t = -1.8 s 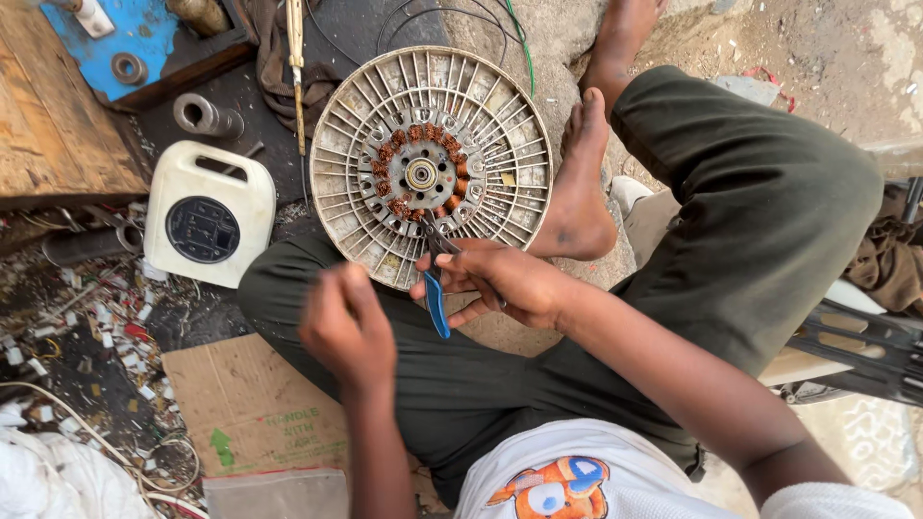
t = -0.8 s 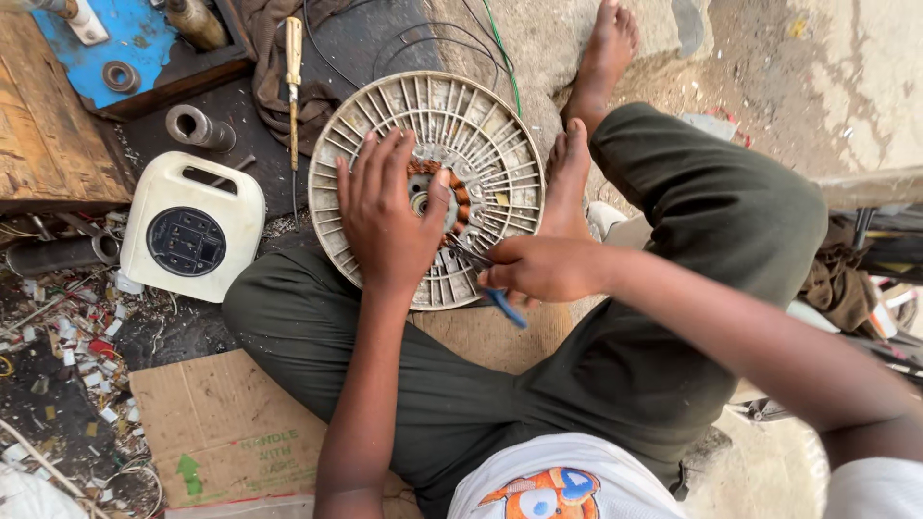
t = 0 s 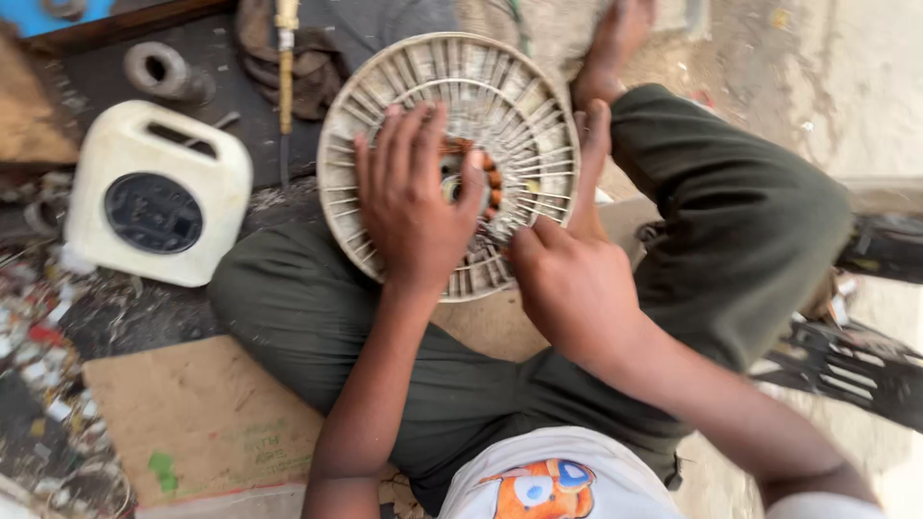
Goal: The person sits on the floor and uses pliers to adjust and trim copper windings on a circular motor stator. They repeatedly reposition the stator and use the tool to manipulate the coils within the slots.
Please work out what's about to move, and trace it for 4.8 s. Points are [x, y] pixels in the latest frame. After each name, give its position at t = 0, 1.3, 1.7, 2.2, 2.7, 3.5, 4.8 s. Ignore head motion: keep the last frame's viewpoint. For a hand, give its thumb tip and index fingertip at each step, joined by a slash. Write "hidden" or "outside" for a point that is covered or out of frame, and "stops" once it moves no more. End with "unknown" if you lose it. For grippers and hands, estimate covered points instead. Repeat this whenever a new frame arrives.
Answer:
blue-handled cutting pliers: [500, 249] [513, 249] [510, 248] [508, 257] [494, 273] [508, 273] [544, 252]
left hand: [468, 153]/[436, 112] [458, 147]/[433, 107] [447, 144]/[427, 104] [435, 144]/[427, 100] [434, 148]/[425, 103] [445, 153]/[425, 113] [481, 187]/[450, 134]
right hand: [518, 272]/[525, 263] [549, 190]/[596, 146] [553, 174]/[559, 153] [559, 187]/[545, 217] [510, 235]/[525, 237] [525, 314]/[538, 279] [544, 276]/[544, 259]

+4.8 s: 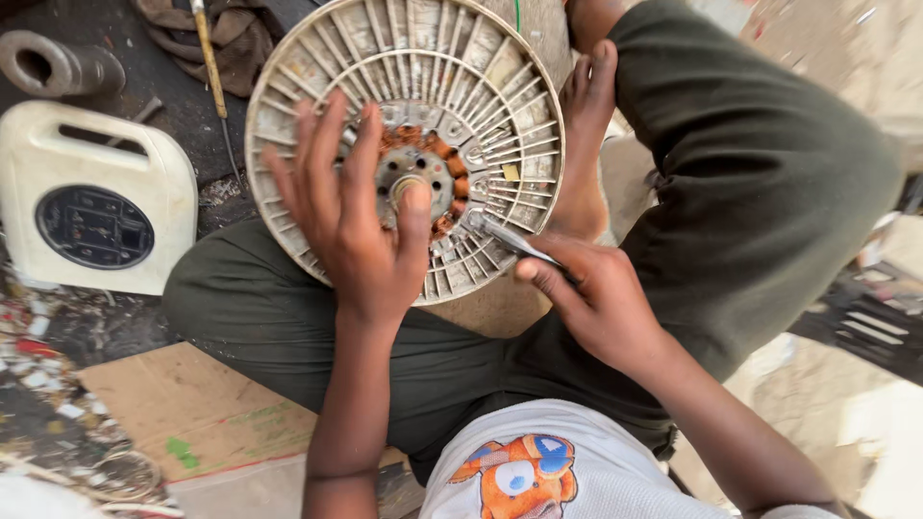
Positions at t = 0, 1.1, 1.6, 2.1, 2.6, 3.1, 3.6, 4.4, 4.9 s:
motor stator on round white ribbed base: [407, 161] [417, 162] [410, 168] [411, 169] [409, 172] [392, 175] stops
blue-handled cutting pliers: [513, 242] [509, 257] [490, 265] [480, 263] [468, 253] [464, 258] [470, 251] [461, 257] [467, 244]
left hand: [423, 186]/[376, 118] [440, 215]/[391, 140] [427, 223]/[393, 142] [419, 221]/[392, 143] [407, 226]/[394, 147] [410, 227]/[384, 148] [416, 229]/[381, 148] stops
right hand: [513, 274]/[515, 247] [529, 282]/[525, 263] [519, 273]/[504, 253] [493, 275]/[495, 255] [483, 280]/[486, 261] [476, 266]/[481, 260] [485, 257]/[498, 258] [476, 248]/[503, 256] [480, 261]/[490, 265]

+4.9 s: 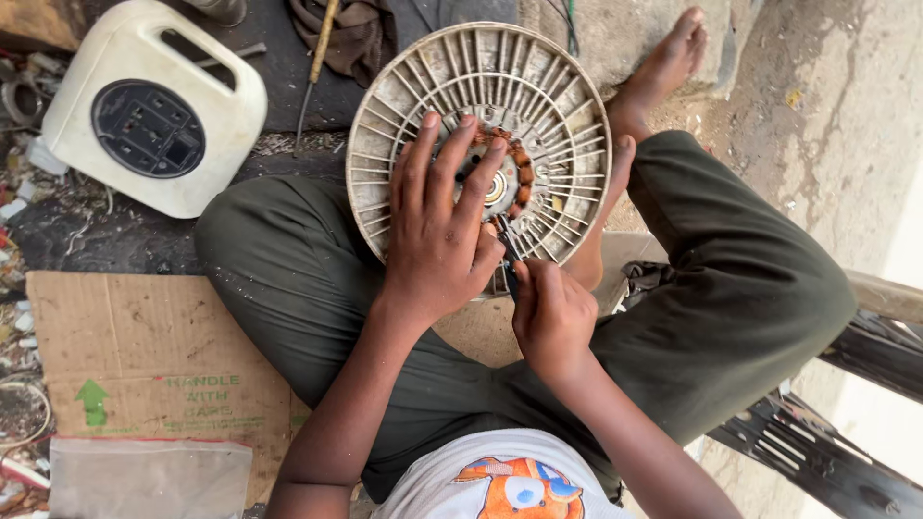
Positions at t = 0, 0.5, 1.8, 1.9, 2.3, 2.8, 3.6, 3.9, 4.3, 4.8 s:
motor stator on round white ribbed base: [480, 167] [483, 172] [471, 165] [471, 163] [474, 156] [486, 161] [576, 187] [567, 183] [574, 162] [572, 163]
blue-handled cutting pliers: [509, 251] [527, 252] [501, 272] [500, 270] [500, 262] [500, 266] [614, 283] [599, 288] [590, 288] [563, 321]
left hand: [478, 224]/[495, 146] [482, 221]/[497, 145] [484, 171]/[454, 112] [489, 173]/[459, 111] [491, 171]/[464, 107] [509, 177]/[481, 111] [575, 230]/[544, 155] [574, 227]/[539, 151] [588, 199]/[542, 124] [579, 200]/[542, 129]
right hand: [516, 267]/[524, 274] [513, 263]/[544, 258] [561, 244]/[547, 232] [560, 244]/[550, 231] [563, 243]/[548, 236] [545, 244]/[560, 239] [600, 290]/[594, 271] [596, 304]/[584, 266] [589, 319]/[577, 277] [561, 338]/[544, 323]

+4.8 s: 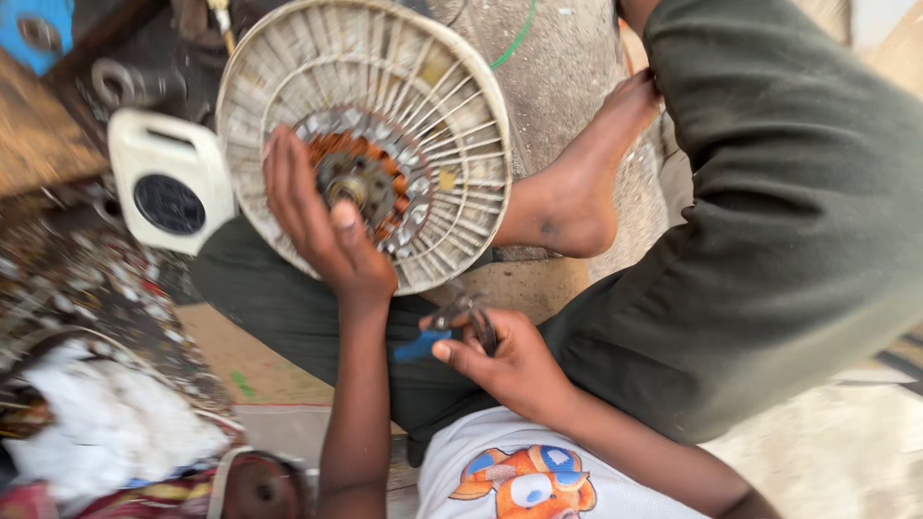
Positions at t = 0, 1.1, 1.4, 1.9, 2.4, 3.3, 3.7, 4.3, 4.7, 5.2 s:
motor stator on round white ribbed base: [361, 159] [341, 245] [341, 245] [341, 245] [341, 245] [341, 245] [341, 245] [341, 245] [341, 245] [347, 205]
blue-handled cutting pliers: [450, 326] [441, 339] [475, 316] [465, 305] [451, 306] [443, 246] [441, 296] [431, 248] [576, 230] [466, 229]
left hand: [340, 207]/[293, 139] [459, 365]/[433, 347] [517, 343]/[511, 335] [480, 314]/[504, 306] [460, 309]/[463, 282] [450, 272]/[449, 221] [450, 384]/[452, 263] [449, 418]/[428, 283] [381, 347]/[380, 310] [343, 240]/[267, 195]
right hand: [438, 347]/[430, 331] [475, 365]/[477, 339] [483, 357]/[492, 325] [465, 375]/[476, 333] [445, 362]/[441, 297] [451, 315]/[477, 291] [457, 351]/[465, 311] [448, 286]/[466, 255] [590, 277]/[587, 236] [489, 269]/[530, 242]

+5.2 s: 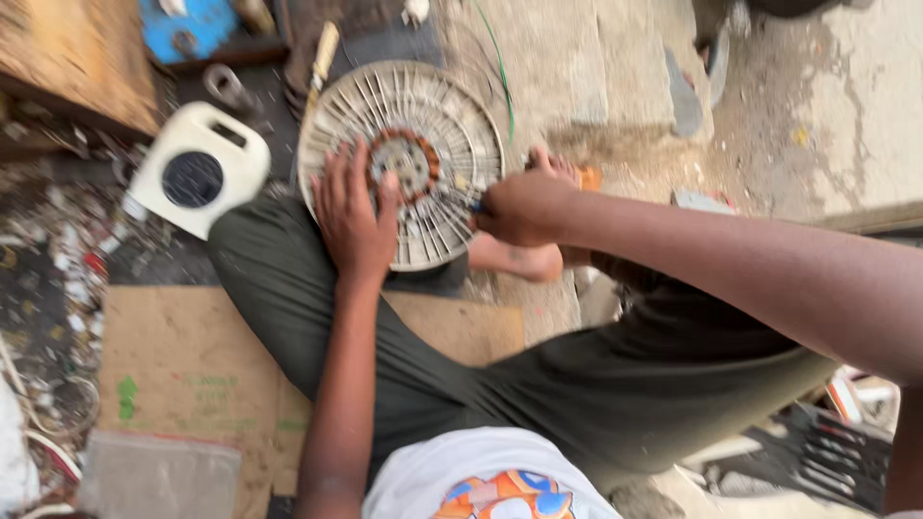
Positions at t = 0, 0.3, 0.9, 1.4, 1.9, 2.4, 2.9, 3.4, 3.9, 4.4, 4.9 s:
blue-handled cutting pliers: [467, 202] [458, 178] [461, 203] [466, 207] [467, 211] [448, 191] [468, 209] [463, 206] [465, 209] [469, 211] [454, 216]
left hand: [394, 180]/[362, 143] [377, 161]/[352, 124] [388, 171]/[364, 130] [389, 171]/[365, 132] [388, 172]/[367, 133] [385, 170]/[360, 131] [388, 171]/[362, 135] [390, 175]/[365, 139] [388, 172]/[361, 138] [382, 174]/[361, 139] [379, 175]/[353, 139]
right hand: [477, 228]/[503, 229] [472, 184]/[484, 175] [462, 189]/[484, 191] [465, 184]/[481, 189] [458, 178]/[476, 183] [466, 192]/[476, 186] [456, 194]/[484, 188] [449, 185]/[476, 172] [448, 185]/[475, 177] [447, 172]/[465, 158] [464, 187]/[477, 185]

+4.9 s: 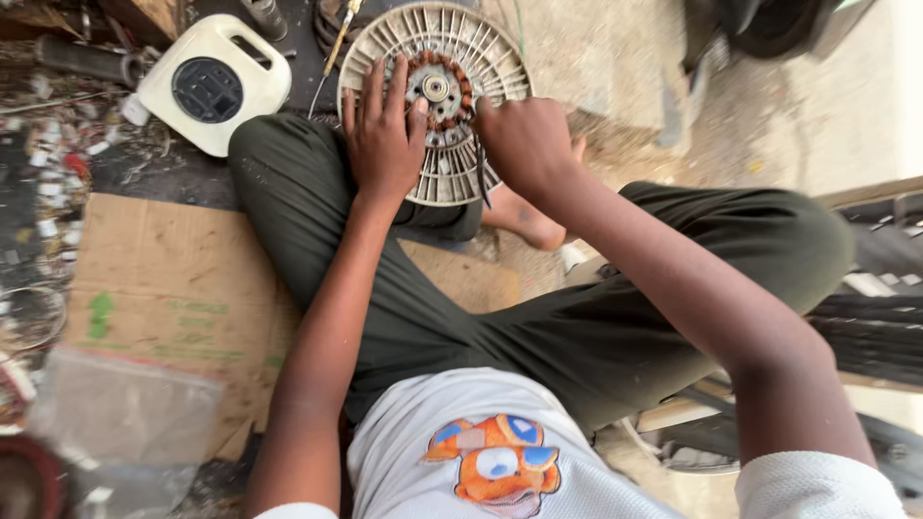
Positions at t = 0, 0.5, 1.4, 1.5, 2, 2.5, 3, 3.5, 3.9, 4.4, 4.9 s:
motor stator on round white ribbed base: [436, 99] [433, 120] [429, 128] [431, 129] [426, 130] [428, 137] stops
blue-handled cutting pliers: [480, 156] [480, 154] [475, 155] [476, 153] [474, 158] [469, 159] [468, 156] [465, 153] [491, 171] stops
left hand: [418, 99]/[399, 57] [426, 70]/[415, 52] [451, 87]/[448, 82] [451, 88]/[447, 83] stops
right hand: [496, 128]/[508, 129] [489, 153]/[495, 137] [492, 176]/[488, 160] [493, 171]/[491, 157] [487, 173]/[488, 165] [481, 173]/[492, 174] [474, 160]/[485, 161] [474, 164]/[482, 161] [480, 188]/[494, 179] [477, 183]/[494, 180] [486, 198]/[490, 186]

